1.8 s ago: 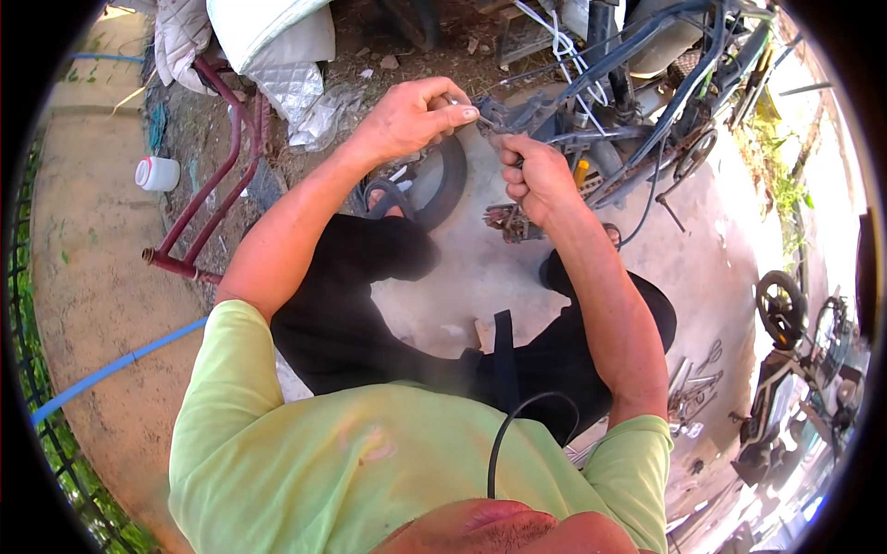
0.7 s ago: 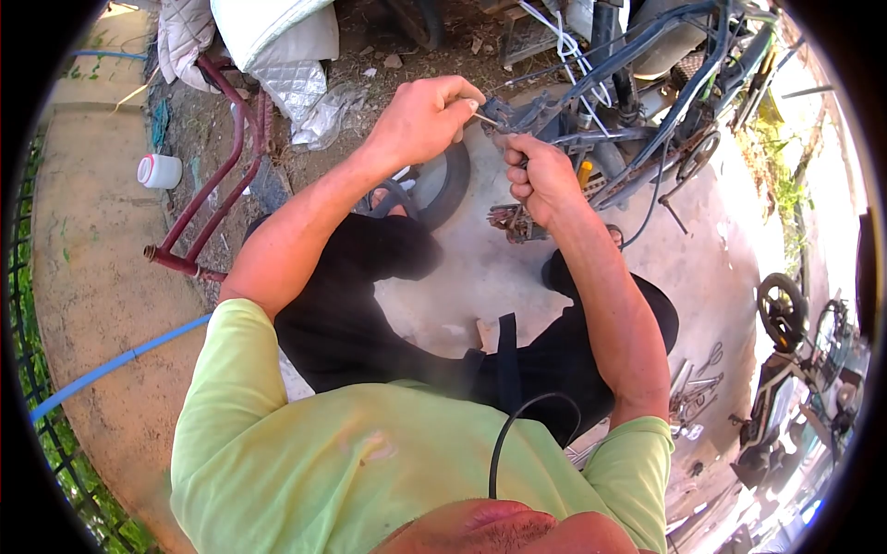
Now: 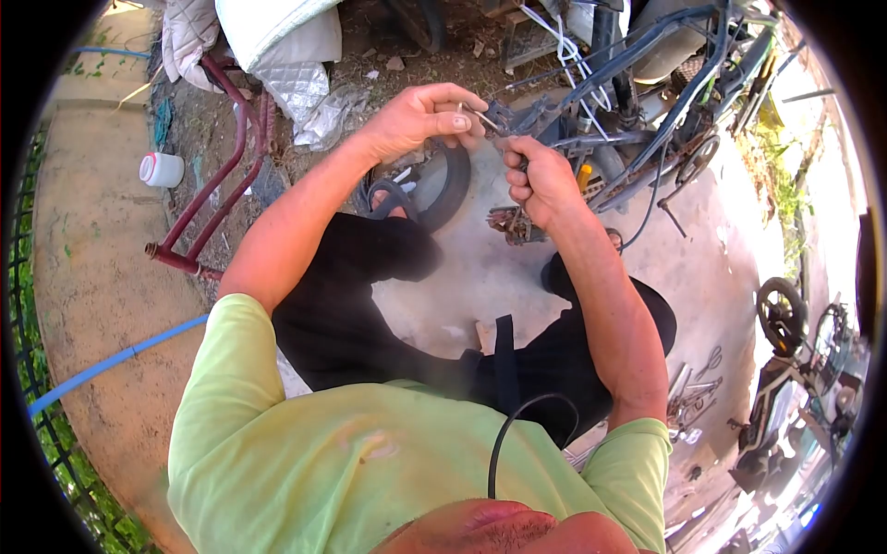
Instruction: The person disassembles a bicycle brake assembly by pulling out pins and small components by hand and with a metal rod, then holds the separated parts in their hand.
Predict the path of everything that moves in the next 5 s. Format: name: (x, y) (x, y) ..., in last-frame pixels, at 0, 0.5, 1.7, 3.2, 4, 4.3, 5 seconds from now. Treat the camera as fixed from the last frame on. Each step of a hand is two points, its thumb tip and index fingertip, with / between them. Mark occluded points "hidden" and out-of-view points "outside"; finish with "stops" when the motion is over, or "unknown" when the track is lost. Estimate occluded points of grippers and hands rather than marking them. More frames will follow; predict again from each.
left hand: (467, 112)/(481, 112) (477, 80)/(482, 97) (464, 103)/(451, 108) (477, 85)/(482, 93) (473, 100)/(477, 88) (470, 114)/(483, 110) (477, 84)/(483, 96)

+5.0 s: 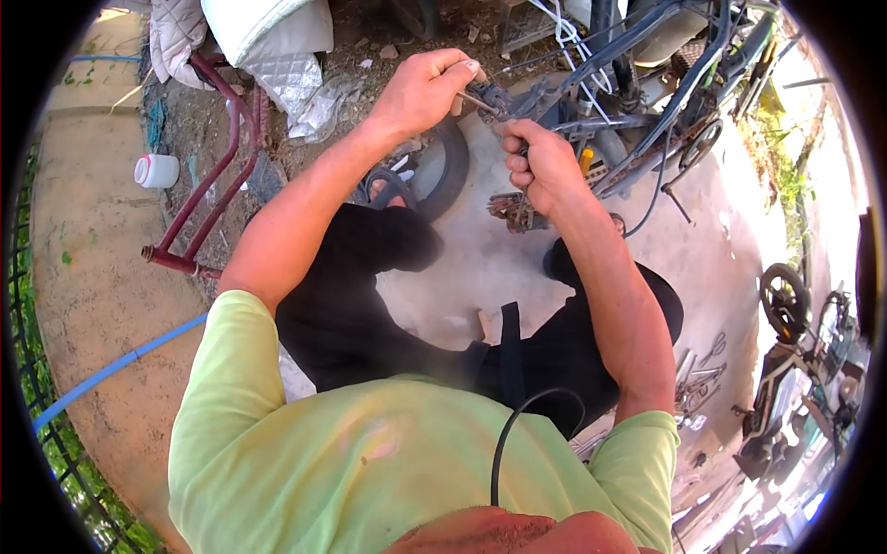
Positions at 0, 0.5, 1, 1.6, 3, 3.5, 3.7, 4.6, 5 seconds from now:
dark brake arm with thin spring rod: (511, 133) (512, 134) (513, 133) (512, 131) (517, 121) (509, 118) stops
left hand: (474, 67)/(479, 80) (467, 101)/(475, 80) (467, 87)/(448, 104) (468, 88)/(479, 95) (477, 70)/(472, 88) (464, 62)/(466, 85) (467, 79)/(474, 79) (469, 81)/(475, 78) (458, 104)/(478, 90)
right hand: (508, 124)/(514, 135) (510, 124)/(503, 132) (510, 124)/(500, 130) (510, 124)/(513, 138) (521, 131)/(522, 118) (507, 127)/(517, 113) (502, 124)/(507, 105) (498, 123)/(497, 104) (497, 123)/(497, 104)

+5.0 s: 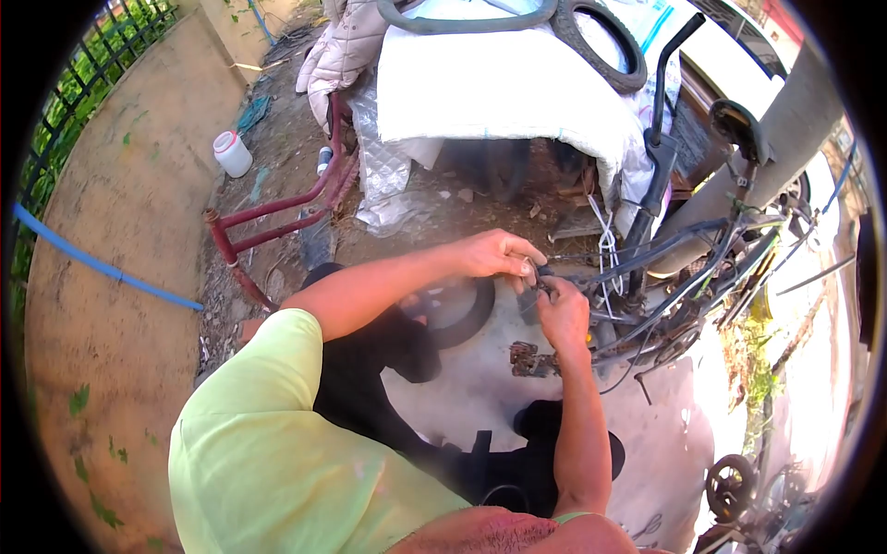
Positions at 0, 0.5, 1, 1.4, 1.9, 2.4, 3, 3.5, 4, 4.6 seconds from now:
silver L-shaped hex key: (534, 270) (532, 270) (533, 271) (532, 270) (532, 270) (532, 270) (514, 257) (527, 267) (530, 269) (534, 272)
left hand: (529, 271)/(541, 267) (547, 248)/(540, 254) (533, 262)/(519, 268) (539, 255)/(539, 252) (528, 269)/(540, 269) (544, 243)/(538, 250) (514, 242)/(518, 239) (532, 255)/(527, 246) (529, 254)/(535, 248) (533, 257)/(524, 261)
right hand: (542, 293)/(546, 280) (542, 294)/(545, 281) (542, 294)/(545, 281) (542, 294)/(545, 281) (542, 293)/(545, 281) (541, 293)/(545, 280) (531, 302)/(532, 294) (532, 304)/(532, 299) (538, 306)/(538, 301) (544, 294)/(546, 282)

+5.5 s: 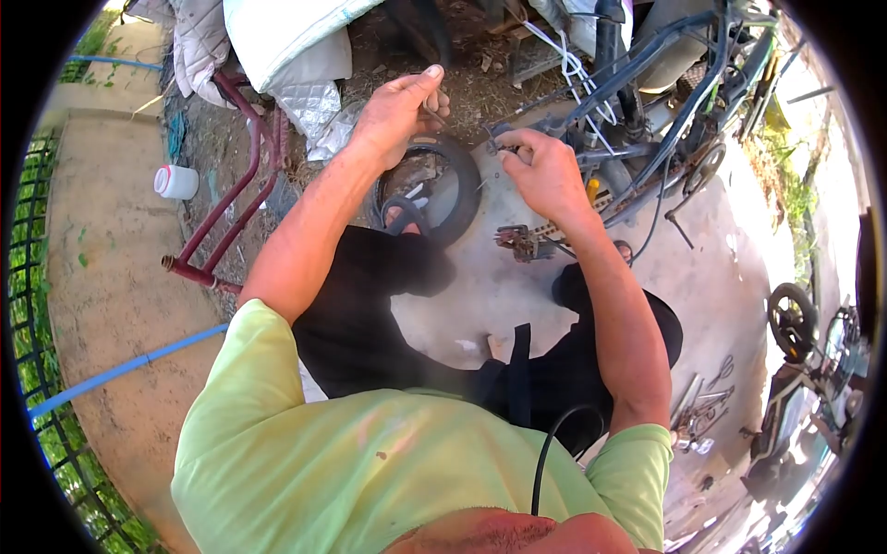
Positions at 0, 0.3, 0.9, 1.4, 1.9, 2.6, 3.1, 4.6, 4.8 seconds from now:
silver L-shaped hex key: (431, 114) (456, 138) (462, 151) (468, 162) (462, 162) hidden hidden hidden hidden
dark brake arm with thin spring rod: (504, 145) (502, 151) (498, 157) (532, 165) (542, 174) (635, 225) (698, 296) (706, 249) (706, 248)
small dark bolt: (493, 144) (491, 144) (489, 151) (528, 132) (539, 148) (642, 196) (713, 272) (720, 243) (720, 241)
left hand: (435, 70)/(435, 101) (467, 108)/(465, 140) (492, 125)/(492, 147) (495, 132)/(491, 153) (485, 133)/(491, 158) (503, 172)/(492, 171) (515, 167)/(495, 166) (551, 233)/(552, 228) (560, 241)/(560, 238)
right hand: (504, 158)/(506, 144) (504, 151)/(506, 140) (493, 152)/(496, 146) (537, 117)/(527, 130) (550, 133)/(531, 148) (654, 186)/(635, 199) (724, 264)/(707, 270) (731, 232)/(714, 250) (732, 230)/(714, 247)

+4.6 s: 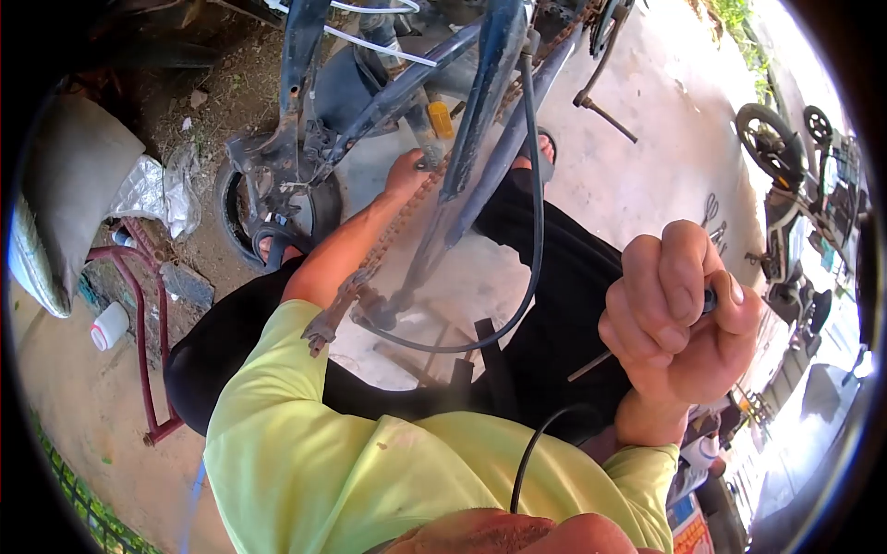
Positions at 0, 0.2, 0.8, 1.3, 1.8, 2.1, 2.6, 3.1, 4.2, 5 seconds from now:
silver L-shaped hex key: hidden hidden hidden hidden (205, 503) (206, 493) (202, 481) (207, 476) hidden hidden
dark brake arm with thin spring rod: (668, 320) (671, 291) (629, 312) (351, 458) (316, 492) (308, 506) (292, 501) (294, 500) (291, 491) (307, 414)
small dark bolt: (708, 299) (709, 267) (668, 277) (278, 426) (242, 492) (245, 494) (237, 485) (235, 480) (233, 480) (251, 431)
left hand: (433, 166)/(432, 158) (452, 164)/(452, 158) (435, 172)/(435, 165) (267, 244)/(263, 234) (239, 510)/(226, 512) (233, 491)/(228, 510) (234, 492)/(224, 488) (238, 484)/(220, 481) (232, 483)/(211, 497) (239, 461)/(220, 466)
right hand: (742, 275)/(690, 303) (742, 241)/(693, 276) (719, 241)/(636, 279) (272, 430)/(264, 417) (254, 486)/(250, 456) (254, 505)/(252, 466) (240, 495)/(244, 462) (244, 488)/(257, 472) (240, 477)/(252, 466) (238, 359)/(237, 384)

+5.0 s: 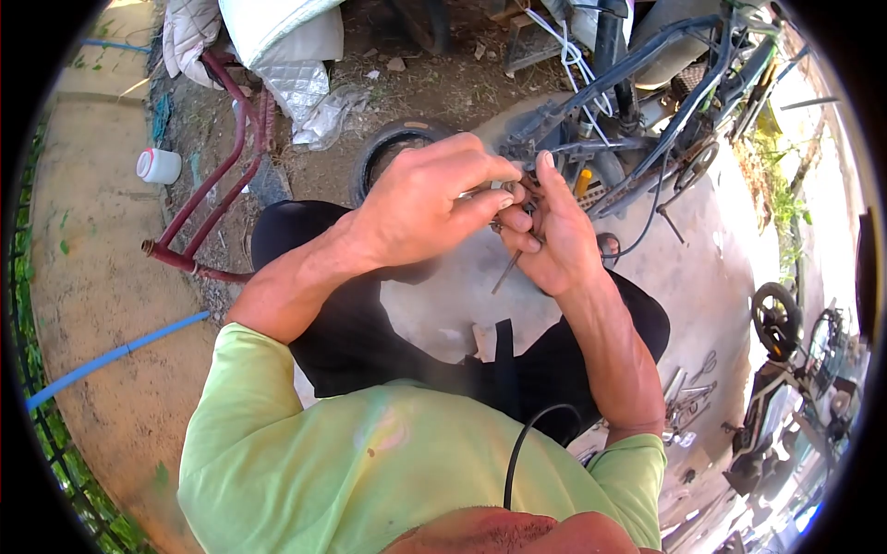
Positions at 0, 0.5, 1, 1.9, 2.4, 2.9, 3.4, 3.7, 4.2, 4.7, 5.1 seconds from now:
dark brake arm with thin spring rod: (532, 219) (531, 223) (529, 227) (529, 228) (528, 231) (517, 242) (510, 234) (510, 234) (530, 244) (548, 244) (549, 243)
small dark bolt: (516, 190) (512, 193) hidden hidden hidden hidden (500, 197) (495, 202) (513, 197) stops
left hand: (491, 196)/(515, 172) (494, 201)/(513, 181) (507, 233)/(522, 216) (502, 222)/(516, 202) (500, 226)/(518, 207) (498, 230)/(512, 212) (485, 203)/(491, 175) (483, 207)/(490, 194) (489, 187)/(501, 193) stops
right hand: (547, 156)/(512, 171) (551, 157)/(510, 172) (543, 164)/(505, 179) (553, 163)/(509, 179) (552, 166)/(509, 181) (531, 176)/(501, 195) (515, 178)/(492, 211) (506, 181)/(484, 220) (542, 179)/(494, 217) (547, 203)/(507, 184) (552, 186)/(512, 199)

